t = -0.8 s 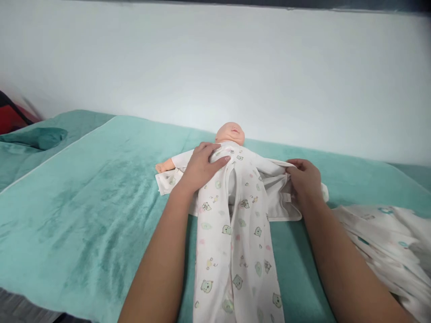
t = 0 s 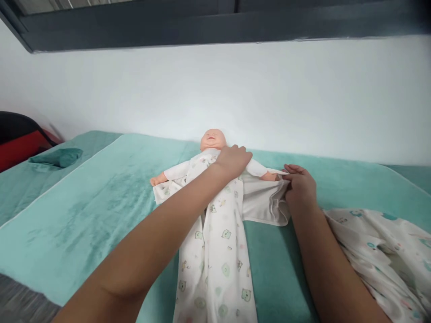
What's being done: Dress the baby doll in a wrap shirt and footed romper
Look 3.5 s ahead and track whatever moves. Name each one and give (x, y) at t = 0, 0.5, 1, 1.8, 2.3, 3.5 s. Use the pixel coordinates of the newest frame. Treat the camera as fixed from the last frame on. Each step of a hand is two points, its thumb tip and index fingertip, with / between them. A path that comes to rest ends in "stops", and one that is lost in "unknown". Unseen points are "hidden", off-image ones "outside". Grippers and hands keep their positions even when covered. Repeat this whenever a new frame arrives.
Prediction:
white bear-print baby pants: (217, 240) (212, 247) (202, 255) (206, 296) outside outside
white printed wrap shirt: (261, 197) (258, 211) stops
left hand: (240, 162)/(243, 162) (222, 162)/(220, 159) (208, 176)/(199, 184) (194, 240)/(191, 218) (196, 307)/(190, 262) unknown
right hand: (284, 176)/(289, 168) (248, 169)/(247, 162) (225, 183)/(233, 184) (234, 227)/(241, 223) (232, 286)/(236, 256) outside

